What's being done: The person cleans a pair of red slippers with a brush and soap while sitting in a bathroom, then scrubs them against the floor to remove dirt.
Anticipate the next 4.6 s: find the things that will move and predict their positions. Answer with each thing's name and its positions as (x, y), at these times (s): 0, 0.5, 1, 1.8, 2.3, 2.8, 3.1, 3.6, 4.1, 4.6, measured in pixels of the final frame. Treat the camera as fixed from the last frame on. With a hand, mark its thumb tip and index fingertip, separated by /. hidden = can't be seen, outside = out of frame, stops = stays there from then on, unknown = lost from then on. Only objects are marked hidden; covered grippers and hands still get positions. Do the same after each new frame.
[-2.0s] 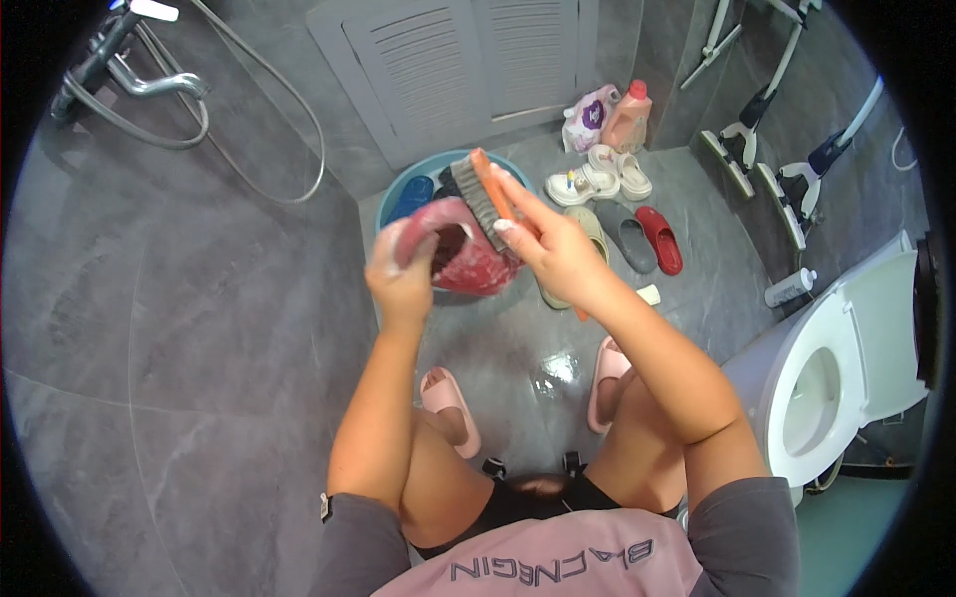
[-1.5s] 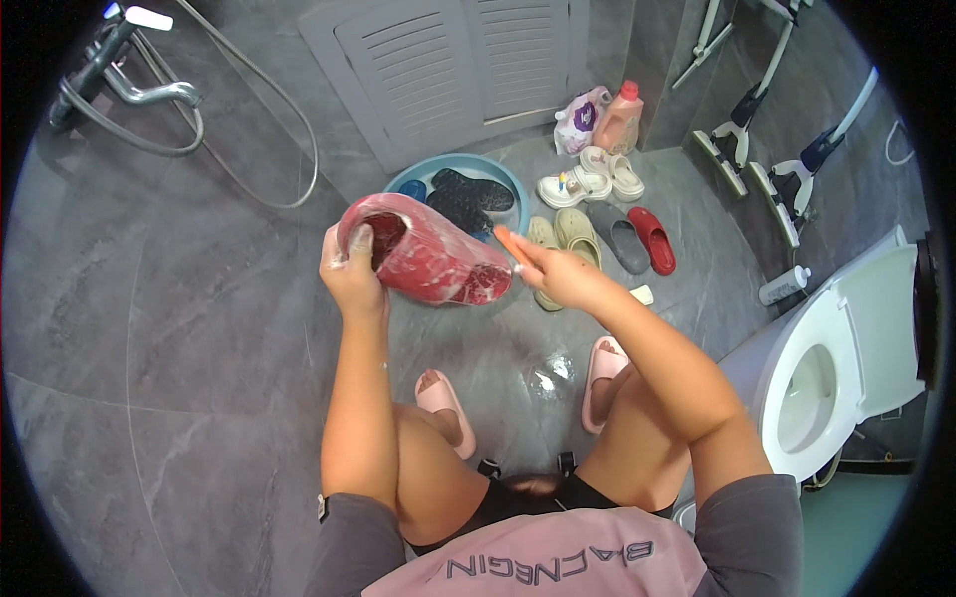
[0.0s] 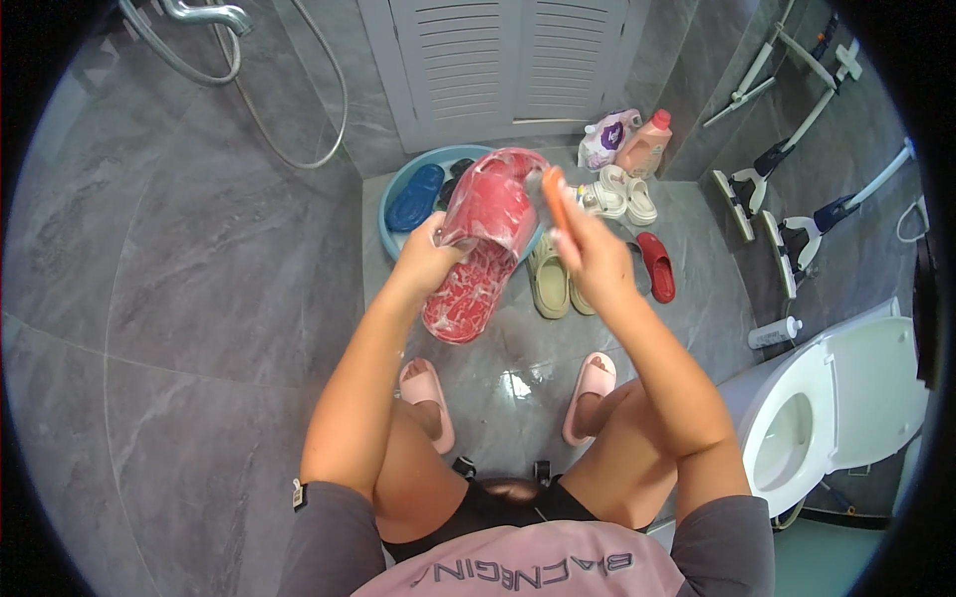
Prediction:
red slipper: (482, 242) (482, 255) (494, 245) (478, 274) (455, 253) (438, 203) (451, 207) (453, 188) (419, 198) (424, 202)
orange scrub brush: (556, 204) (516, 239) (499, 271) (539, 232) (549, 249) (523, 233) (553, 214) (496, 235) (466, 247) (466, 258)
left hand: (465, 250)/(468, 228) (459, 262)/(456, 231) (459, 265)/(460, 235) (455, 273)/(461, 244) (443, 249)/(433, 238) (397, 211)/(433, 197) (375, 204)/(459, 176) (457, 215)/(456, 172) (429, 206)/(439, 186) (435, 212)/(440, 195)
right hand: (535, 255)/(543, 200) (531, 268)/(523, 223) (517, 300)/(497, 254) (548, 264)/(543, 220) (556, 255)/(551, 231) (522, 280)/(526, 233) (545, 251)/(540, 227) (528, 288)/(518, 226) (497, 297)/(490, 246) (487, 285)/(475, 257)

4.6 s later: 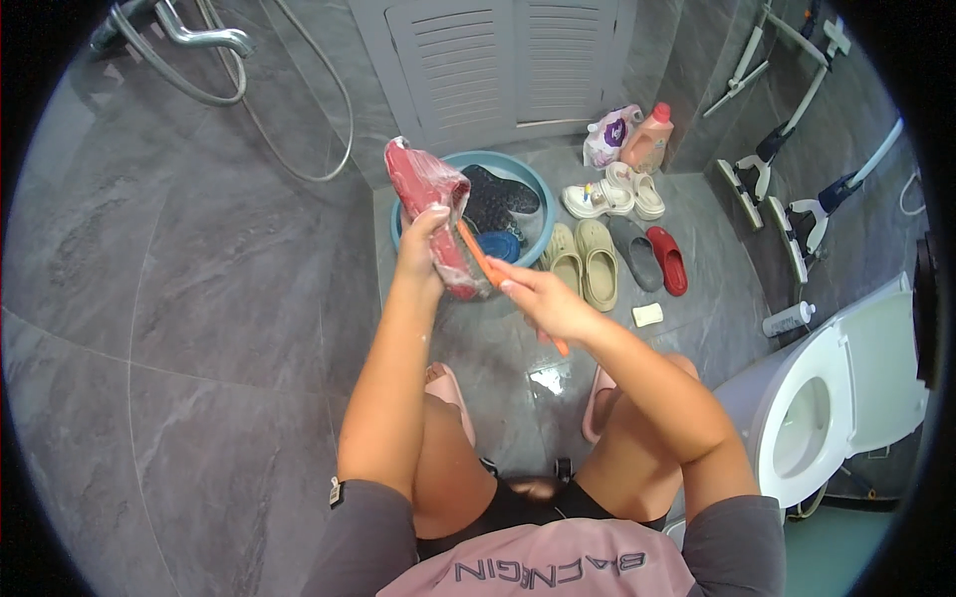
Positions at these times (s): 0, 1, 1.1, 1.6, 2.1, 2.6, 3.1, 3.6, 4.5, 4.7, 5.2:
red slipper: (436, 206) (493, 216) (492, 214) (496, 243) (487, 225) (489, 209) (508, 204) (476, 199) (460, 210) (490, 214) (478, 204)
orange scrub brush: (480, 258) (525, 222) (521, 224) (520, 226) (524, 247) (534, 254) (538, 220) (519, 218) (510, 260) (526, 234) (531, 266)
left hand: (447, 215)/(451, 198) (506, 226)/(477, 193) (510, 227)/(469, 196) (493, 215)/(506, 216) (484, 209)/(510, 202) (486, 212)/(514, 205) (517, 228)/(527, 205) (487, 202)/(511, 197) (445, 200)/(475, 192) (486, 214)/(507, 202) (490, 217)/(479, 190)
right hand: (502, 283)/(488, 256) (531, 249)/(521, 226) (531, 249)/(522, 225) (539, 253)/(511, 223) (531, 281)/(524, 251) (529, 248)/(532, 273) (523, 246)/(526, 246) (549, 252)/(563, 238) (563, 303)/(554, 281) (568, 271)/(557, 243) (588, 290)/(562, 263)

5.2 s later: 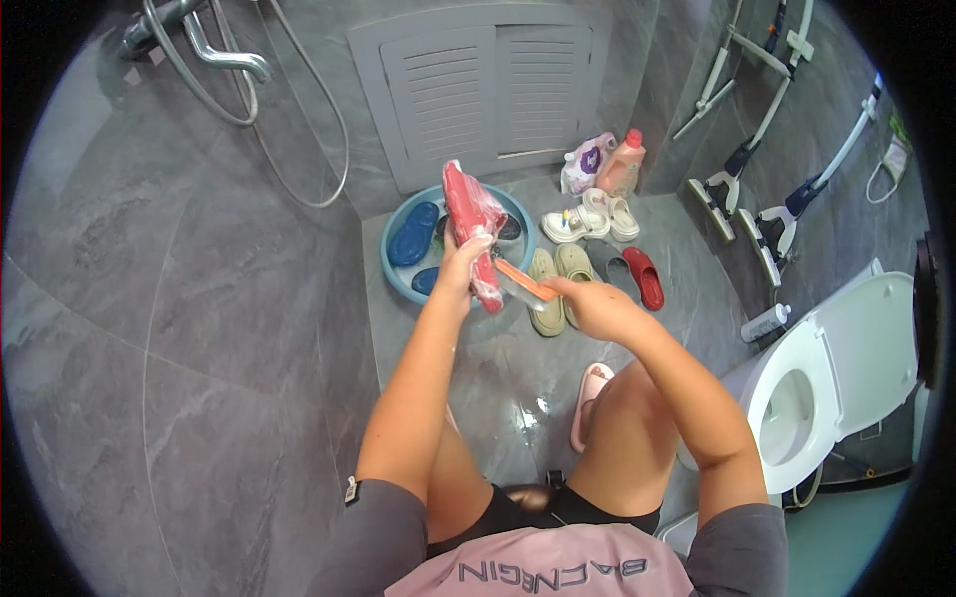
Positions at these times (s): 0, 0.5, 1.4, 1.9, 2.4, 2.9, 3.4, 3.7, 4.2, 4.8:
red slipper: (474, 227) (503, 272) (487, 265) (469, 238) (475, 254) (447, 234) (465, 240) (440, 232) (466, 237) (502, 268)
orange scrub brush: (523, 282) (529, 196) (538, 196) (514, 233) (522, 201) (476, 296) (495, 225) (504, 249) (492, 261) (537, 198)
left hand: (485, 239)/(473, 215) (505, 292)/(492, 244) (483, 303)/(481, 241) (439, 234)/(477, 243) (453, 230)/(475, 246) (429, 232)/(455, 236) (444, 227)/(465, 228) (439, 239)/(446, 233) (476, 270)/(471, 247) (494, 293)/(494, 262)
right hand: (575, 301)/(550, 278) (554, 247)/(540, 220) (562, 225)/(558, 195) (523, 266)/(522, 234) (543, 253)/(533, 215) (514, 319)/(492, 287) (526, 266)/(515, 230) (525, 296)/(513, 261) (528, 293)/(516, 258) (546, 243)/(543, 213)

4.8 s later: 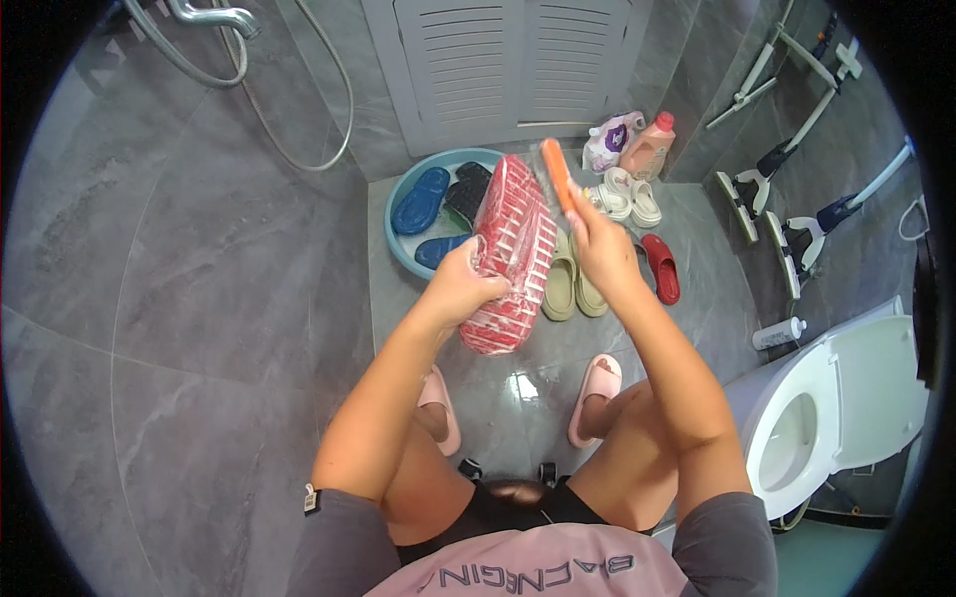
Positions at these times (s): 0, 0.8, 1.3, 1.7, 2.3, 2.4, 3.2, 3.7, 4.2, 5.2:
red slipper: (509, 254) (512, 315) (522, 360) (491, 348) (504, 346) (495, 348) (500, 343) (493, 343) (496, 348) (502, 357)
orange scrub brush: (556, 178) (547, 293) (536, 363) (499, 343) (513, 317) (512, 339) (503, 324) (486, 350) (513, 334) (535, 367)
left hand: (497, 281)/(500, 246) (506, 328)/(502, 321) (516, 381)/(503, 355) (502, 375)/(486, 350) (525, 376)/(495, 350) (517, 377)/(488, 350) (506, 371)/(485, 356) (505, 379)/(477, 357) (514, 381)/(484, 355) (482, 358)/(481, 340)
right hand: (561, 229)/(560, 195) (551, 323)/(551, 292) (528, 384)/(537, 365) (502, 362)/(505, 341) (520, 336)/(519, 315) (519, 355)/(519, 335) (508, 346)/(508, 327) (503, 357)/(497, 336) (521, 344)/(521, 329) (515, 377)/(536, 362)

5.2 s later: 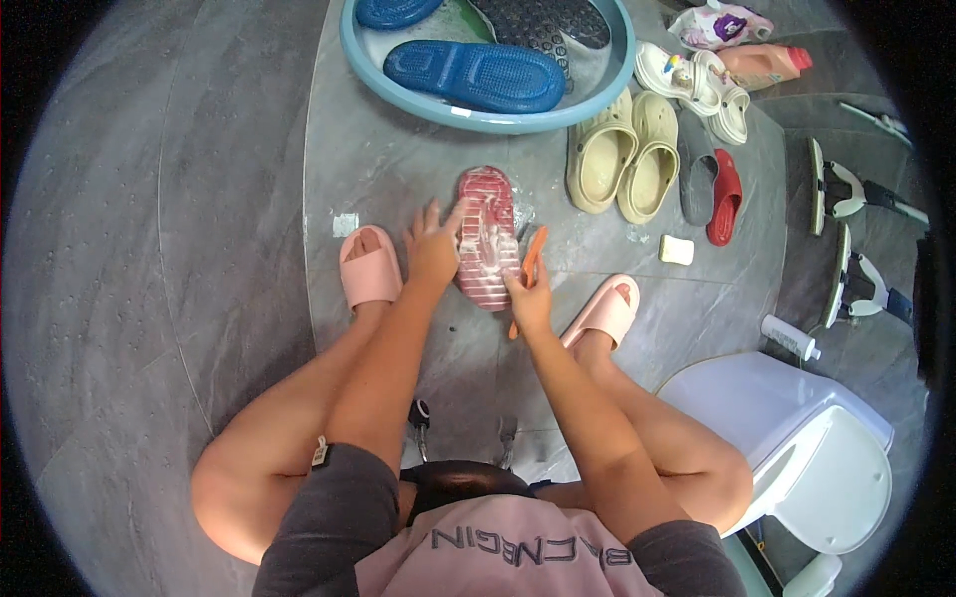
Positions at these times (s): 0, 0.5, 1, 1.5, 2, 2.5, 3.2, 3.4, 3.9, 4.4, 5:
red slipper: (487, 239) (504, 237) (503, 235) (508, 238) (504, 241) (516, 243) (519, 240) (518, 241) (519, 230) (509, 239) (505, 228)
orange scrub brush: (530, 264) (550, 267) (522, 231) (525, 227) (523, 234) (516, 201) (549, 217) (550, 221) (546, 215) (542, 205) (483, 255)
left hand: (457, 236)/(461, 208) (508, 276)/(472, 231) (515, 272)/(473, 231) (513, 272)/(472, 228) (512, 276)/(475, 228) (511, 273)/(477, 229) (516, 277)/(494, 223) (512, 277)/(491, 225) (522, 266)/(485, 220) (518, 282)/(473, 238) (508, 291)/(460, 250)
right hand: (500, 274)/(532, 254) (533, 293)/(545, 276) (543, 213)/(550, 207) (531, 203)/(545, 211) (527, 198)/(545, 204) (521, 195)/(528, 198) (569, 220)/(574, 231) (564, 219)/(569, 229) (552, 229)/(558, 235) (557, 206)/(565, 216) (511, 233)/(518, 229)

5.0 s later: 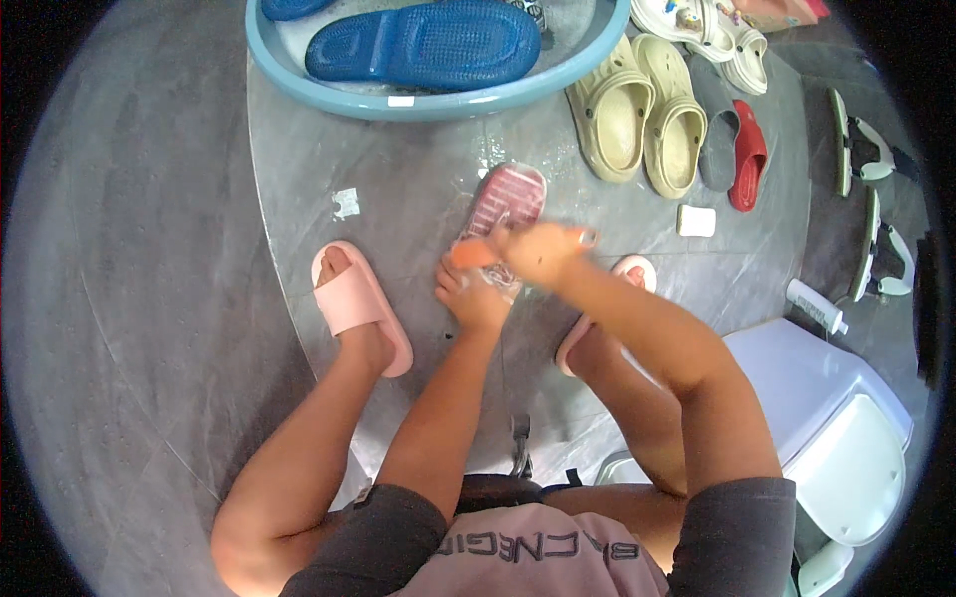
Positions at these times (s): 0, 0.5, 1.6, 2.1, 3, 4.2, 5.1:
red slipper: (505, 212) (515, 221) (524, 227) (521, 215) (525, 214) (528, 223) (512, 190)
orange scrub brush: (481, 251) (548, 174) (563, 183) (544, 164) (598, 160) (574, 190) (554, 247)
left hand: (515, 282)/(455, 244) (524, 277)/(466, 234) (529, 283)/(475, 233) (526, 272)/(476, 226) (514, 273)/(475, 227) (514, 276)/(482, 224) (505, 204)/(482, 139)
right hand: (510, 222)/(519, 215) (554, 212)/(559, 206) (585, 188)/(594, 197) (563, 189)/(570, 187) (605, 174)/(614, 182) (591, 215)/(594, 213) (586, 294)/(573, 250)

